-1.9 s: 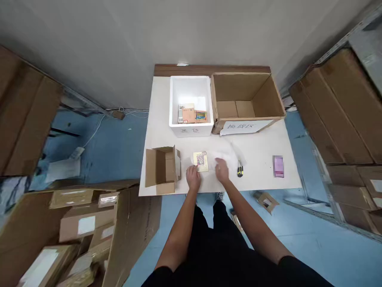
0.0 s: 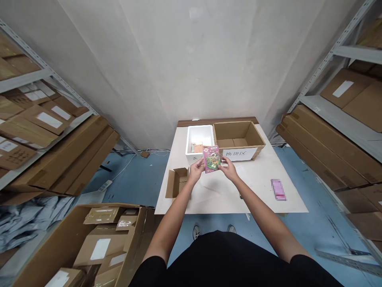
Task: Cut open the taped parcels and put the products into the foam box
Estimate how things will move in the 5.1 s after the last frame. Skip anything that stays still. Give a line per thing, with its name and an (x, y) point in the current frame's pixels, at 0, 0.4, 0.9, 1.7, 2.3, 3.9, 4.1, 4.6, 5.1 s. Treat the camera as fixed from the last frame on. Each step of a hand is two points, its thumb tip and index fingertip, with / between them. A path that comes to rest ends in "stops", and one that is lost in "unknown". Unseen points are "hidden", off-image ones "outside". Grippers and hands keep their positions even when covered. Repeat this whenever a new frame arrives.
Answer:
yellow and pink product box: (212, 159) (217, 157) (217, 156) (206, 146) stops
small open cardboard box: (178, 183) (178, 183) (178, 183) (178, 183) (178, 183) (184, 185) (183, 181) (236, 181) (356, 240)
clear plastic wrapping: hidden hidden hidden hidden hidden (186, 185) (184, 182) (236, 182) (350, 237)
left hand: (207, 165)/(204, 157) (215, 163)/(211, 157) (217, 162)/(213, 154) (193, 141)/(191, 137) (209, 179)/(207, 174) (180, 204)/(181, 201) (180, 199)/(182, 199) (226, 197)/(228, 198) (325, 240)/(333, 241)
right hand: (218, 166)/(219, 156) (224, 165)/(222, 157) (229, 161)/(227, 151) (211, 143)/(213, 140) (230, 177)/(229, 172) (179, 195)/(178, 193) (182, 191)/(184, 186) (236, 202)/(236, 199) (342, 258)/(344, 254)

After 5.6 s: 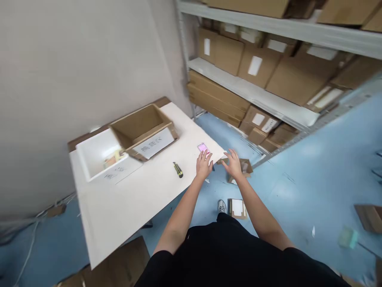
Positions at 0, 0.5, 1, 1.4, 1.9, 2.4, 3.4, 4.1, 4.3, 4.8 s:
small taped parcel: outside outside outside outside outside outside outside (141, 189) (142, 188) (148, 185)
left hand: (211, 161)/(212, 154) (94, 231)/(87, 223) outside outside outside outside outside (142, 198)/(136, 191) (142, 198)/(137, 190) (152, 192)/(141, 184)
right hand: (223, 161)/(223, 154) (106, 220)/(97, 214) outside outside outside outside outside (147, 191)/(148, 183) (150, 192)/(151, 184) (179, 170)/(179, 164)

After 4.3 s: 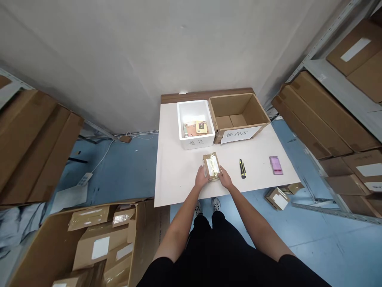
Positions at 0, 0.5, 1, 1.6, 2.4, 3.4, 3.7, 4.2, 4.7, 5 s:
black and yellow utility knife: (242, 168) (242, 167) (238, 163) (218, 166) (222, 167) (233, 164) (228, 162) (228, 162) (231, 172) (230, 174)
left hand: (211, 175)/(207, 165) (218, 174)/(209, 160) (218, 174)/(211, 164) (220, 174)/(213, 163) (220, 173)/(213, 163) (221, 176)/(212, 169) (226, 176)/(222, 172) (224, 177)/(221, 171) (222, 178)/(221, 169) (222, 178)/(221, 167)
right hand: (218, 174)/(218, 166) (245, 168)/(246, 162) (239, 166)/(239, 161) (222, 167)/(217, 161) (225, 174)/(221, 166) (227, 167)/(234, 159) (225, 165)/(229, 158) (224, 165)/(229, 158) (235, 174)/(232, 169) (232, 175)/(230, 170)

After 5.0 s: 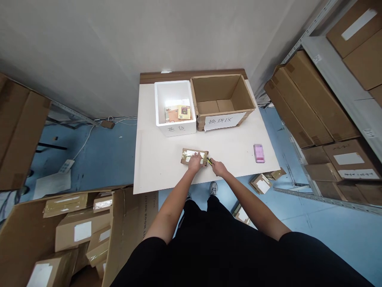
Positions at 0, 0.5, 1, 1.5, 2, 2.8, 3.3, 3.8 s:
small taped parcel: (195, 157) (195, 157) (196, 157) (196, 158) (196, 158) (194, 165) (191, 161) (185, 161)
black and yellow utility knife: (211, 163) (210, 163) (210, 165) (211, 160) (213, 159) (206, 149) (208, 155) (203, 155)
left hand: (202, 167)/(202, 156) (203, 167)/(201, 154) (204, 167)/(202, 154) (203, 167)/(201, 156) (204, 166)/(203, 158) (191, 164)/(181, 154) (186, 162)/(184, 151) (191, 161)/(194, 154)
right hand: (212, 165)/(210, 159) (212, 164)/(209, 161) (212, 168)/(210, 164) (212, 163)/(211, 158) (213, 161)/(214, 156) (200, 153)/(208, 146) (199, 160)/(210, 153) (204, 158)/(205, 151)

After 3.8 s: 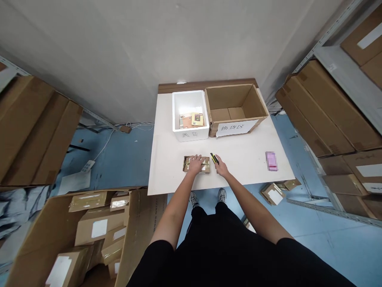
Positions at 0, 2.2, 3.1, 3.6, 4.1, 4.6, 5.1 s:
small taped parcel: (197, 164) (200, 167) (201, 168) (211, 170) (196, 168) (207, 163) (204, 163)
black and yellow utility knife: (215, 159) (214, 168) (221, 169) (220, 169) (207, 163) (218, 162) (206, 159)
left hand: (203, 165)/(206, 158) (206, 164)/(207, 159) (207, 164)/(206, 160) (208, 169)/(206, 161) (193, 170)/(187, 164) (202, 166)/(196, 162) (207, 170)/(202, 156)
right hand: (216, 163)/(216, 155) (217, 175)/(215, 168) (220, 173)/(222, 165) (215, 166)/(218, 168) (202, 165)/(204, 164) (213, 162)/(214, 163) (206, 162)/(208, 157)

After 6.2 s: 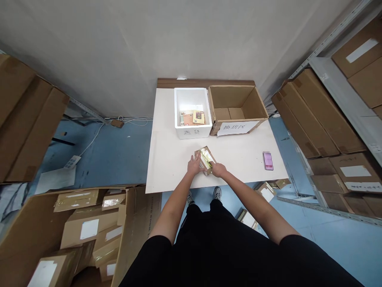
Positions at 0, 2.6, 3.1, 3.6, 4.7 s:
black and yellow utility knife: (210, 163) (218, 161) (220, 163) hidden (221, 163)
left hand: (208, 170)/(202, 154) (212, 169)/(209, 162) (212, 169)/(209, 163) (209, 162)/(208, 154) (209, 159)/(208, 153)
right hand: (208, 173)/(209, 165) (221, 163)/(218, 159) (222, 165)/(219, 162) unknown

